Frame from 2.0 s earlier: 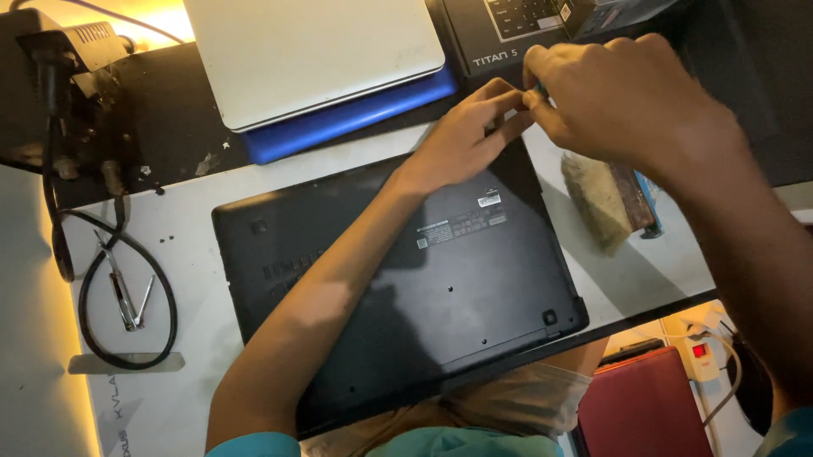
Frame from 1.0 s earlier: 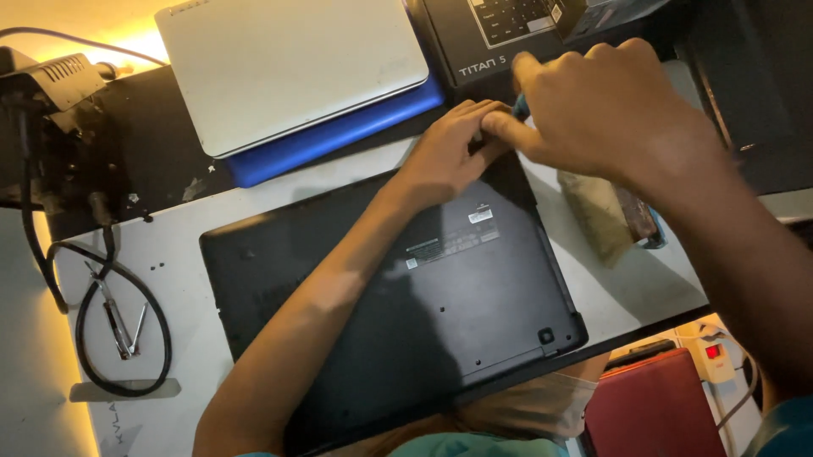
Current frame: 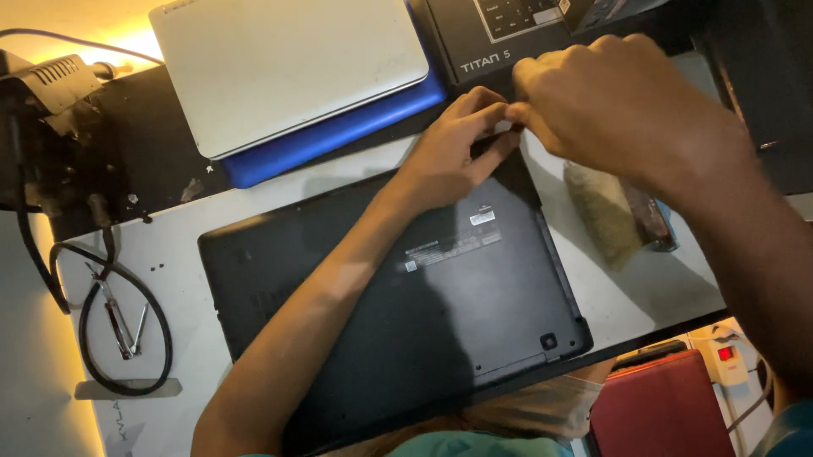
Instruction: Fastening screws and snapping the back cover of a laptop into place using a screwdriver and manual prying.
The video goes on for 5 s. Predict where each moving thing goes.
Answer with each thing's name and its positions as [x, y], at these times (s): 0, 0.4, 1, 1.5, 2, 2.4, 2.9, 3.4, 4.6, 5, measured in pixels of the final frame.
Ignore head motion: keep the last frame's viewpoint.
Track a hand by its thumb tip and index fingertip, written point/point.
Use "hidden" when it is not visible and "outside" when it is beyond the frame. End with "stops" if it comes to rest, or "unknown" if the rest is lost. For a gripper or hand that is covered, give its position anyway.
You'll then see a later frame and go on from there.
blue and black screwdriver: hidden hidden hidden hidden [522, 94] [486, 126] [457, 135] [449, 138] [426, 149] [321, 163]
left hand: [511, 142]/[521, 125] [496, 147]/[520, 125] [492, 152]/[519, 127] [480, 135]/[510, 115] [326, 191]/[352, 183] [360, 209]/[356, 169] [361, 210]/[357, 173] [360, 209]/[357, 176] [296, 184]/[314, 169] [254, 232]/[261, 213]
right hand: [524, 103]/[559, 91] [529, 118]/[562, 104] [531, 121]/[544, 102] [530, 116]/[558, 98] [516, 106]/[518, 68] [482, 130]/[485, 122] [455, 149]/[460, 131] [456, 152]/[455, 135] [432, 133]/[456, 111] [323, 170]/[323, 155]

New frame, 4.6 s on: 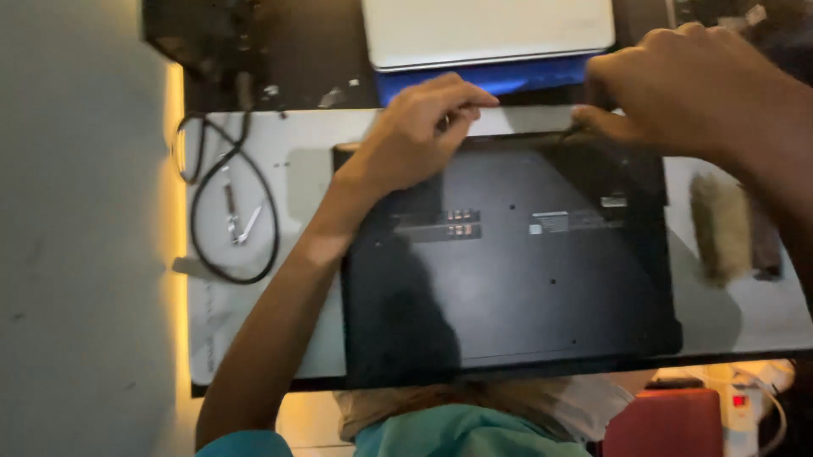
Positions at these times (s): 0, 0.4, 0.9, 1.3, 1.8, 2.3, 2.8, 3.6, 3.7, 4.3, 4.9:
blue and black screwdriver: [579, 126] [495, 105] [500, 113] [497, 113] [485, 106] [471, 98] [456, 89] [393, 112] [391, 114] hidden hidden
left hand: [467, 117]/[491, 107] [398, 154]/[412, 137] [411, 162]/[423, 143] [411, 162]/[424, 144] [413, 161]/[425, 144] [413, 159]/[421, 141] [331, 133]/[357, 130] [346, 167]/[362, 155] [347, 167]/[363, 155] [343, 163]/[350, 153] [336, 172]/[359, 147]
right hand: [597, 111]/[627, 96] [495, 112]/[499, 98] [493, 125]/[500, 110] [490, 121]/[496, 109] [463, 124]/[474, 110] [458, 125]/[478, 113] [453, 106]/[454, 78] [393, 123]/[388, 107] [389, 123]/[385, 110] [349, 123]/[359, 107] [362, 134]/[380, 121]

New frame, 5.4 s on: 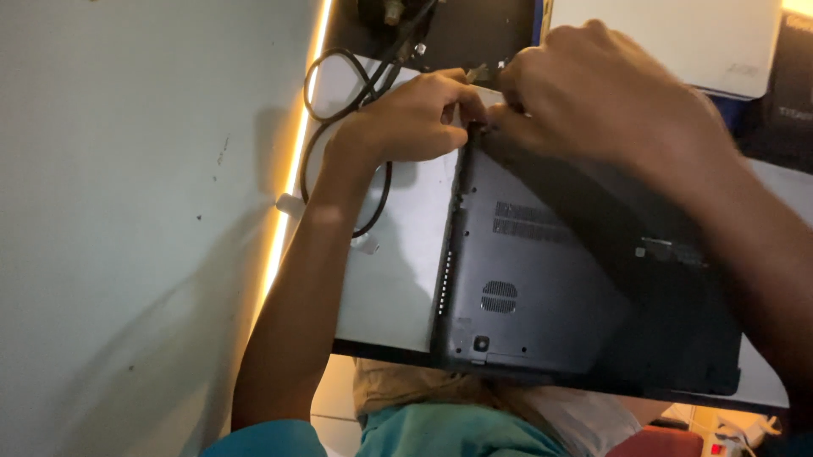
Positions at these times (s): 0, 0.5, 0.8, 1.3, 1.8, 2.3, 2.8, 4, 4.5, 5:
black Lenovo laptop: [600, 260] [600, 260] [600, 260] [600, 260] [600, 260] [574, 277] [552, 312] [559, 257] [586, 231] [580, 235]
blue and black screwdriver: hidden [626, 172] outside outside outside outside [794, 357] [802, 362] stops
left hand: [451, 137]/[480, 135] [510, 144]/[473, 136] [544, 217]/[555, 157] [672, 311]/[698, 227] outside/[667, 423] [402, 368]/[373, 295] [385, 404]/[352, 329] [557, 230]/[572, 167] [502, 161]/[432, 143] [449, 225]/[404, 183]
right hand: [509, 111]/[540, 115] [602, 154]/[588, 136] [758, 309]/[776, 282] [754, 320]/[774, 302] [745, 327]/[770, 311] [742, 330]/[755, 317] [711, 364]/[726, 348] [681, 304]/[710, 332] [682, 270]/[720, 307] [712, 291]/[693, 289]

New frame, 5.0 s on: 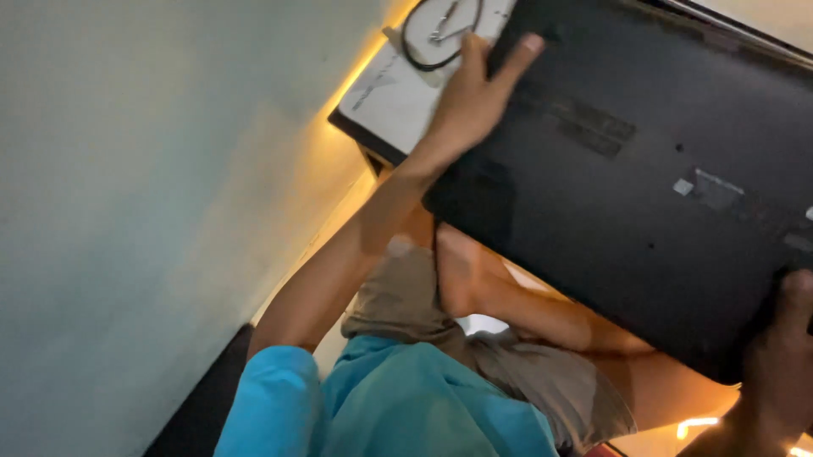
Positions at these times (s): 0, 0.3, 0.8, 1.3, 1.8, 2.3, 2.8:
black Lenovo laptop: [661, 171] [742, 142] [764, 178] [604, 292] [551, 297] [307, 401] outside
left hand: [529, 49]/[497, 45] outside outside [437, 199]/[476, 124] [396, 233]/[441, 154] outside outside
right hand: [808, 278]/[782, 287] outside outside [790, 444]/[780, 385] [641, 417]/[679, 356] [409, 456]/[412, 363] outside

